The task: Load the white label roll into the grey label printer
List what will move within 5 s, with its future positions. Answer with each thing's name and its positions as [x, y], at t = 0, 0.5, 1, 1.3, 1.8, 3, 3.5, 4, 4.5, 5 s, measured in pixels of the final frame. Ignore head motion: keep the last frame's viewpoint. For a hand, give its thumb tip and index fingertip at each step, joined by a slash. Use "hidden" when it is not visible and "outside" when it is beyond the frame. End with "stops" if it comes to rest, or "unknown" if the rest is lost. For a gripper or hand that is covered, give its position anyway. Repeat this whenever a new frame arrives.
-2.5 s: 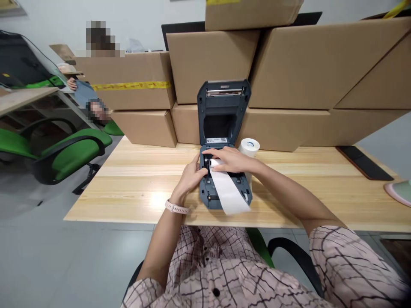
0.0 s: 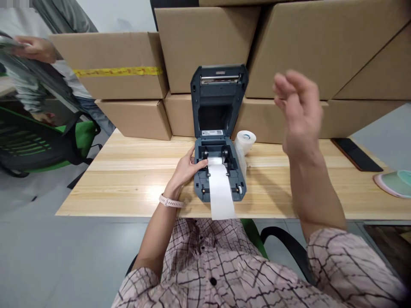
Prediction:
grey label printer: [217, 140] [222, 163] [219, 167] [217, 139] stops
small narrow white label roll: [215, 162] [215, 162] [215, 162] [215, 162] [215, 162] [215, 162] [213, 164] [272, 160] [265, 157] [265, 157]
large wide white label roll: [245, 143] [245, 143] [245, 143] [245, 143] [245, 143] [245, 143] [245, 143] [245, 143] [245, 143] [259, 136]
left hand: [210, 160]/[202, 146] [179, 173]/[172, 154] [212, 183]/[196, 162] [212, 206]/[215, 228] [214, 211]/[211, 231] [209, 164]/[199, 141] [202, 164]/[187, 141] [202, 164]/[188, 142] [203, 163]/[194, 142] [202, 163]/[197, 143]
right hand: [289, 95]/[285, 72] [258, 165]/[231, 154] [240, 187]/[224, 176] [240, 187]/[223, 176] [222, 190]/[218, 175] [222, 131]/[213, 123] [213, 162]/[205, 161] [271, 163]/[264, 154] [269, 154]/[263, 139] [255, 134]/[245, 127]

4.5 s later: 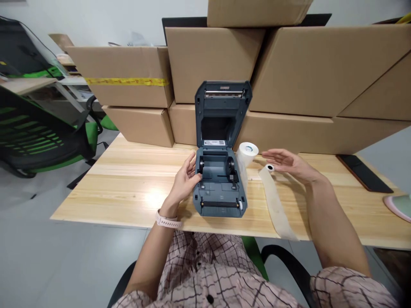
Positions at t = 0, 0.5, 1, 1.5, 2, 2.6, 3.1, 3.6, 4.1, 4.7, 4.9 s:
grey label printer: [219, 150] [219, 150] [219, 150] [219, 150] [219, 150] [219, 150] [219, 150] [220, 165] [221, 179] stops
large wide white label roll: [247, 155] [261, 151] [214, 166] [213, 170] [216, 169] stops
left hand: [203, 174]/[196, 151] [202, 174]/[198, 152] [202, 174]/[188, 151] [201, 174]/[189, 151] [202, 174]/[192, 151] [202, 173]/[198, 154] [203, 199]/[199, 177] [187, 202]/[175, 177] [207, 194]/[186, 171] [206, 210]/[190, 193] [214, 226]/[211, 239]
right hand: [271, 168]/[265, 152] [257, 147]/[247, 139] [215, 179]/[208, 162] [208, 181]/[205, 166] [217, 224]/[207, 196] [219, 246]/[209, 204] [269, 127]/[262, 106] unknown

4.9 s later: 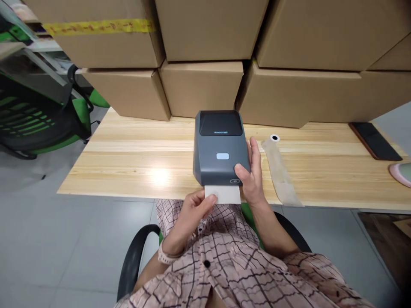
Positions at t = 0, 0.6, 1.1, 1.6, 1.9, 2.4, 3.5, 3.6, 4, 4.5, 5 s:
grey label printer: [221, 149] [221, 149] [220, 150] [224, 140] [222, 121] [219, 118] stops
small narrow white label roll: [274, 140] [274, 140] [274, 140] [274, 140] [274, 140] [274, 140] [274, 140] [274, 140] [273, 139] [216, 136] [212, 143]
large wide white label roll: [216, 141] [216, 141] [216, 141] [216, 141] [216, 141] [216, 141] [257, 125] stops
left hand: [214, 195]/[211, 207] [195, 186]/[194, 204] [199, 182]/[190, 159] [185, 142]/[175, 117] [204, 143]/[194, 118] [200, 148]/[197, 130] stops
right hand: [237, 164]/[253, 139] [219, 172]/[217, 160] [245, 179]/[249, 153] [243, 149]/[264, 105] [232, 73]/[275, 8] [216, 111]/[209, 72] [255, 133]/[248, 104] [251, 133]/[245, 106] [275, 145]/[266, 132] [215, 143]/[211, 137] [214, 156]/[208, 152]

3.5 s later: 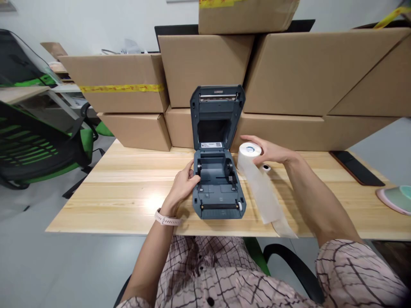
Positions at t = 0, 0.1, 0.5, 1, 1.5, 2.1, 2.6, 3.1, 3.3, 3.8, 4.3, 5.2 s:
grey label printer: [216, 153] [216, 153] [216, 153] [216, 153] [216, 153] [216, 153] [216, 153] [216, 153] [216, 153] [216, 153] [220, 167] [218, 182]
small narrow white label roll: [266, 169] [266, 169] [265, 169] [214, 167] [211, 173] stops
left hand: [197, 178]/[198, 160] [197, 178]/[198, 160] [197, 178]/[199, 160] [198, 177]/[199, 159] [199, 177]/[200, 160] [205, 175]/[199, 160] [206, 175]/[199, 160] [206, 175]/[199, 160] [207, 175]/[199, 160] [201, 167]/[199, 160] [182, 158]/[184, 154] [201, 223]/[204, 231]
right hand: [249, 163]/[240, 137] [246, 163]/[238, 139] [268, 174]/[259, 162] [213, 173]/[209, 167] [213, 186]/[207, 182] [219, 212]/[210, 201] [220, 219]/[210, 204] [221, 220]/[211, 206] [221, 220]/[212, 207] [263, 146]/[259, 127] [261, 129]/[230, 121] [230, 194]/[217, 185]

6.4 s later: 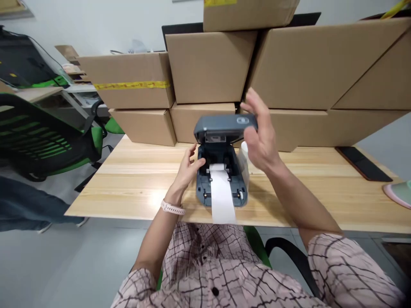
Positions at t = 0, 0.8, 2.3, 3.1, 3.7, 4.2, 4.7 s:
grey label printer: [222, 156] [220, 145] stops
small narrow white label roll: [217, 168] [216, 166] [225, 168] [270, 164] [270, 168] stops
large wide white label roll: [245, 151] [245, 151] [245, 151] [245, 151] [245, 151] [253, 141] [216, 164]
right hand: [244, 132]/[244, 92] [219, 159]/[213, 162] [228, 175]/[212, 167] [271, 171]/[268, 171] [264, 155]/[258, 136] [252, 150]/[238, 134] [219, 176]/[215, 162]

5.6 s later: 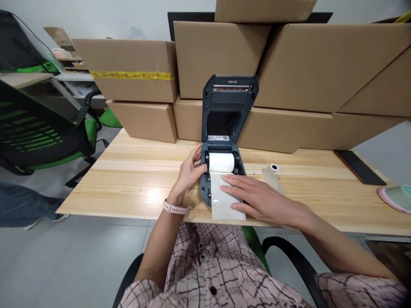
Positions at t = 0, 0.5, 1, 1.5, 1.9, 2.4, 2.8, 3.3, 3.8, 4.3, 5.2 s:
grey label printer: [225, 144] [225, 144] [225, 144] [225, 144] [225, 144] [228, 167] [223, 169] [224, 168] [226, 171] stops
left hand: [209, 165]/[203, 143] [209, 165]/[204, 144] [209, 166]/[206, 145] [210, 164]/[205, 145] [223, 190]/[198, 162] [200, 178]/[186, 158] [217, 183]/[194, 158] [216, 187]/[196, 164] [226, 212]/[224, 229] [197, 203]/[196, 191] [215, 202]/[199, 175]
right hand: [232, 208]/[218, 190] [230, 227]/[218, 191] [232, 240]/[218, 191] [234, 242]/[220, 193] [276, 87]/[267, 76] [267, 170]/[241, 167] [222, 171]/[210, 162] [215, 178]/[206, 162] [218, 176]/[208, 160] [238, 188]/[225, 175] [238, 208]/[244, 165]

